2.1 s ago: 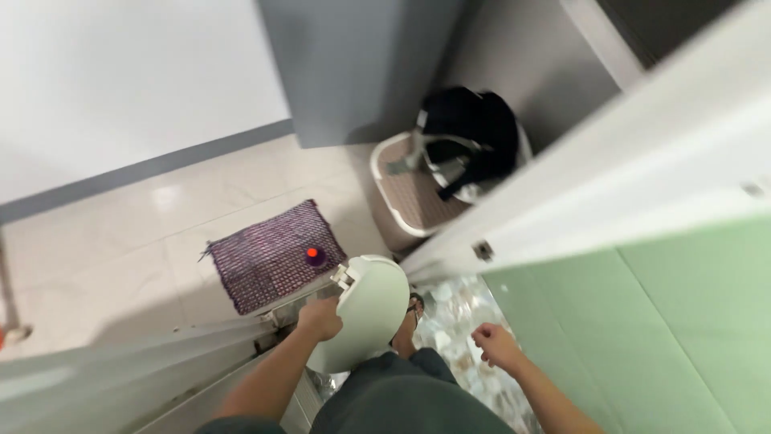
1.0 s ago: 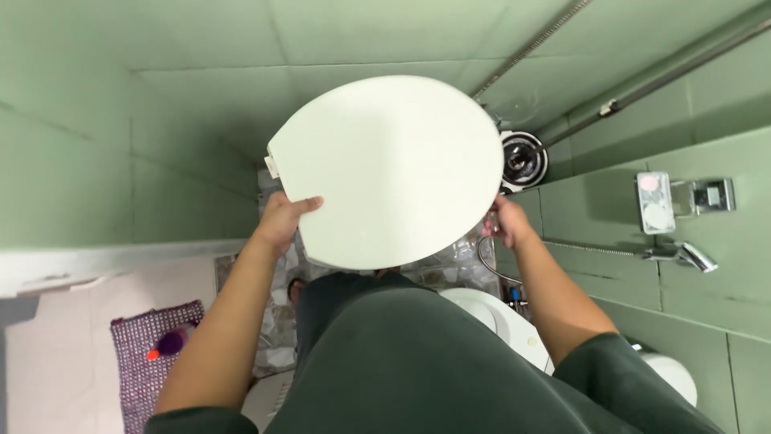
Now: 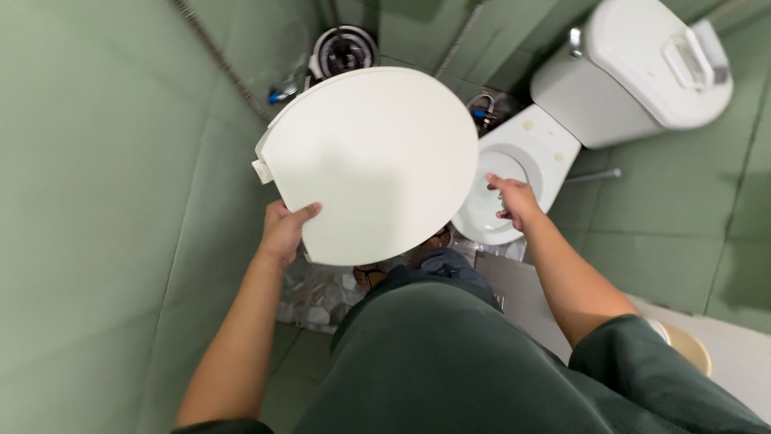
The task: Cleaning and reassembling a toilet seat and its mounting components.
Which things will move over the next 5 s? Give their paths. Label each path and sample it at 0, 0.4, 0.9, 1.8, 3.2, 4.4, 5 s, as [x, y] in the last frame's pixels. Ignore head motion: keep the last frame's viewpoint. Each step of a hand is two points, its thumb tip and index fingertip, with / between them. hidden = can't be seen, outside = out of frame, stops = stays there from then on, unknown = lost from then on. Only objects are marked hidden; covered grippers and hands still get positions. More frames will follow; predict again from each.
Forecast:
white toilet seat ring: [367, 165] [457, 158] [504, 180] [610, 146] [648, 87] [535, 229] [510, 375]
white toilet lid: [370, 166] [459, 161] [501, 182] [634, 147] [666, 100] [529, 243] [502, 380]
small white plastic hinge bracket: [501, 205] [557, 221] hidden hidden [573, 231] [423, 339] [371, 426]
left hand: [318, 206]/[319, 200] [410, 165]/[410, 158] [473, 141]/[473, 141] [595, 58]/[646, 59] outside [527, 210]/[550, 192] [489, 354]/[508, 341]
right hand: [490, 175]/[491, 190] [544, 216]/[551, 218] [533, 238]/[548, 255] [641, 236]/[632, 226] [620, 205]/[608, 194] [439, 319]/[439, 316] [386, 430]/[384, 429]

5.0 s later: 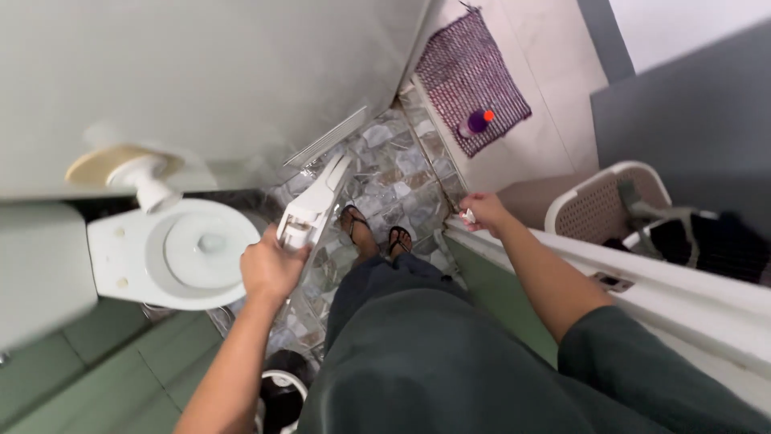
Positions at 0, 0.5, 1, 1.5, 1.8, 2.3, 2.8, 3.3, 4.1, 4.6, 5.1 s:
white toilet seat ring: [313, 205] [374, 145] [412, 131] [433, 123] [436, 128] [426, 130] [420, 127] [421, 127] [417, 130] [421, 127] [448, 106]
white toilet lid: [323, 207] [380, 150] [417, 136] [436, 125] [435, 125] [424, 126] [417, 123] [418, 124] [414, 126] [417, 124] [445, 102]
small white plastic hinge bracket: [467, 217] [480, 203] [493, 191] hidden hidden hidden hidden hidden hidden hidden hidden
left hand: [309, 246]/[285, 236] [351, 176]/[340, 156] [388, 162]/[376, 147] [407, 146]/[399, 134] [406, 140]/[400, 128] [402, 138]/[401, 128] [397, 137]/[397, 127] [395, 138]/[392, 127] [394, 139]/[393, 126] [395, 137]/[394, 127] [411, 133]/[408, 114]
right hand: [462, 202]/[462, 203] [480, 212]/[480, 214] [487, 196]/[488, 196] [497, 179]/[498, 179] [479, 168]/[482, 166] [463, 162]/[467, 153] [457, 165]/[463, 156] [472, 162]/[475, 161] [452, 160]/[457, 163] [457, 158]/[462, 159] [480, 169]/[485, 171]

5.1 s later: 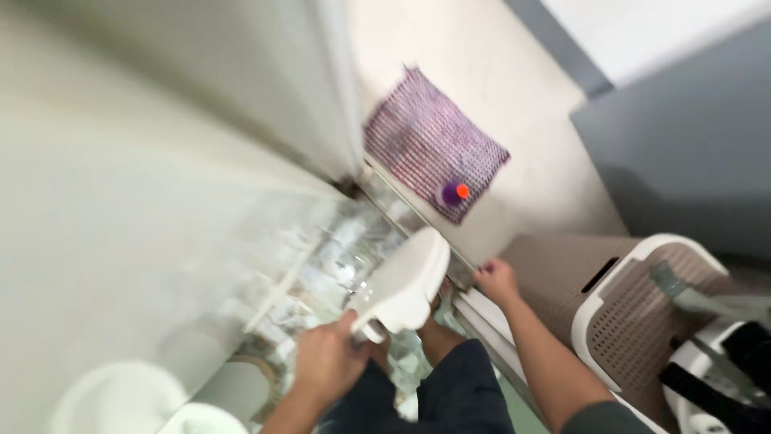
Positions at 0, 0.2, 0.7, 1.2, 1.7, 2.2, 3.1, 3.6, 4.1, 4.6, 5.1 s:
white toilet seat ring: [407, 283] [387, 356] outside outside outside outside outside outside outside outside outside
white toilet lid: [401, 278] [379, 348] outside outside outside outside outside outside outside outside outside
small white plastic hinge bracket: hidden hidden [372, 298] outside outside outside outside hidden hidden hidden outside
left hand: [368, 342]/[357, 315] [343, 428]/[325, 405] outside outside outside outside outside outside outside outside outside
right hand: [474, 271]/[480, 269] [470, 298]/[472, 288] [370, 311]/[368, 309] outside outside outside outside outside outside outside outside

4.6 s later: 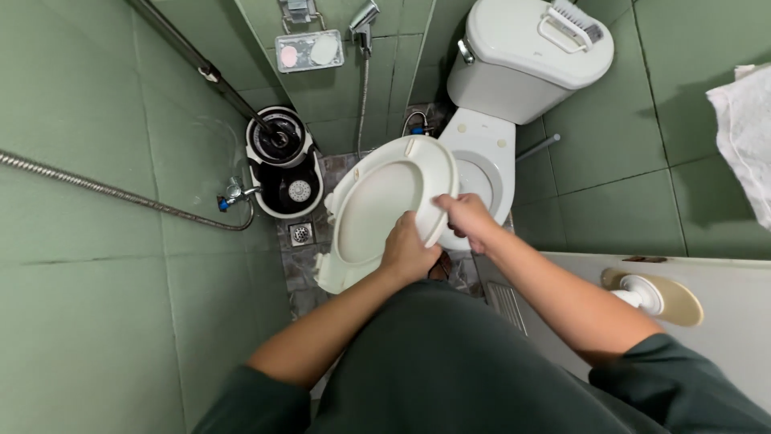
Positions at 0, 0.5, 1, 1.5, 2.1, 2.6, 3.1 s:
white toilet seat ring: [385, 211] [407, 190] [370, 168] [234, 151] [261, 165] [291, 200] [291, 214]
white toilet lid: [381, 212] [434, 185] [416, 191] [484, 136] [499, 122] [508, 108] [498, 95]
left hand: [435, 244]/[418, 213] [429, 246]/[415, 211] [370, 241]/[368, 199] [210, 235]/[205, 182] [216, 249]/[232, 212] [206, 250]/[213, 237] [207, 238]/[192, 233]
right hand: [435, 196]/[436, 211] [450, 172]/[439, 184] [463, 175]/[461, 180] [577, 101]/[569, 120] [592, 74]/[595, 100] [610, 63]/[595, 69] [611, 49]/[596, 58]

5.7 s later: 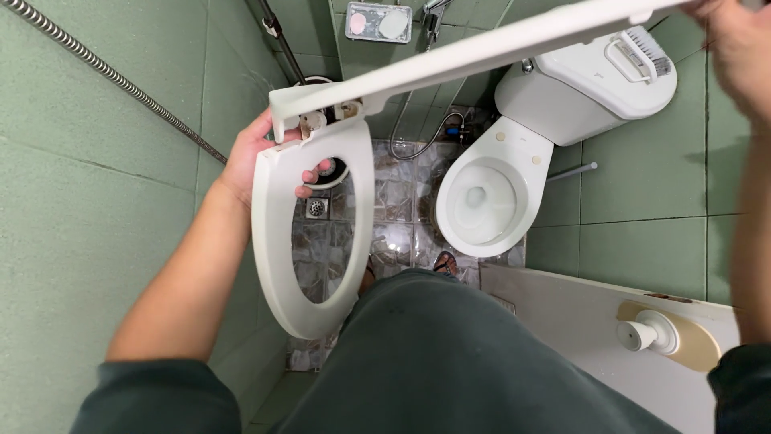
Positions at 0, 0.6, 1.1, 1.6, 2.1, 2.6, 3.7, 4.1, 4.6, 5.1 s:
white toilet seat ring: [313, 227] [284, 218] [279, 134] [275, 173] [275, 235] [288, 244] [271, 258] [287, 285] [329, 356] [335, 356]
white toilet lid: [482, 54] [428, 108] [381, 145] [360, 185] [344, 243] [383, 213] [330, 198] [331, 201] [322, 235] [289, 237]
small white plastic hinge bracket: hidden hidden [438, 230] [430, 252] [461, 231] hidden hidden hidden hidden hidden
left hand: [274, 102]/[325, 125] [265, 111]/[290, 121] [372, 175]/[347, 153] [338, 214]/[316, 192] [334, 273]/[317, 252] [395, 273]/[372, 253] [324, 267]/[305, 266] [337, 268]/[323, 274] [350, 322]/[345, 333] [360, 326]/[353, 335]
right hand: [701, 18]/[687, 22] [564, 118]/[564, 93] [431, 221]/[422, 193] [417, 246]/[404, 227] [451, 224]/[441, 216] [405, 225]/[392, 207] [322, 179]/[299, 144] [316, 175]/[296, 151] [309, 213]/[302, 187] [283, 218]/[281, 197]

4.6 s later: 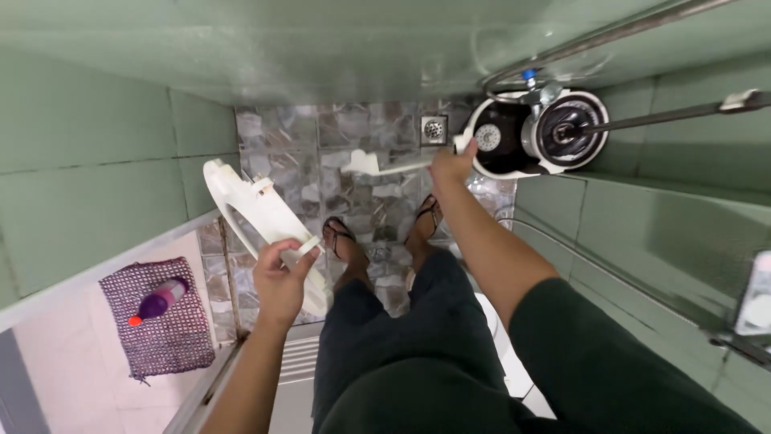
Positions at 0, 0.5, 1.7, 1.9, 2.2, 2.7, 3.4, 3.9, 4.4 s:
white toilet seat ring: [265, 231] [262, 221] [246, 223] [230, 229] [197, 245] [156, 285] [229, 281] [250, 257] [206, 254]
white toilet lid: [407, 162] [396, 108] stops
small white plastic hinge bracket: hidden hidden [401, 121] [391, 142] [402, 181] [356, 310] [325, 233] hidden hidden
metal hinge pin: hidden hidden hidden hidden hidden [383, 310] [386, 217] [363, 255] [333, 306]
left hand: [316, 253]/[301, 249] [306, 251]/[295, 244] [296, 244]/[281, 239] [288, 254]/[269, 246] [275, 268]/[251, 258] [252, 315]/[236, 287] [145, 266]/[264, 242] [217, 249]/[273, 218] [167, 248]/[222, 206]
right hand: [441, 152]/[473, 137] [425, 105]/[451, 99] [419, 103]/[394, 104] [406, 119]/[380, 115] [396, 162]/[389, 152] [380, 355]/[321, 249] [330, 235]/[326, 202] [294, 260]/[281, 215] [316, 293]/[242, 246]

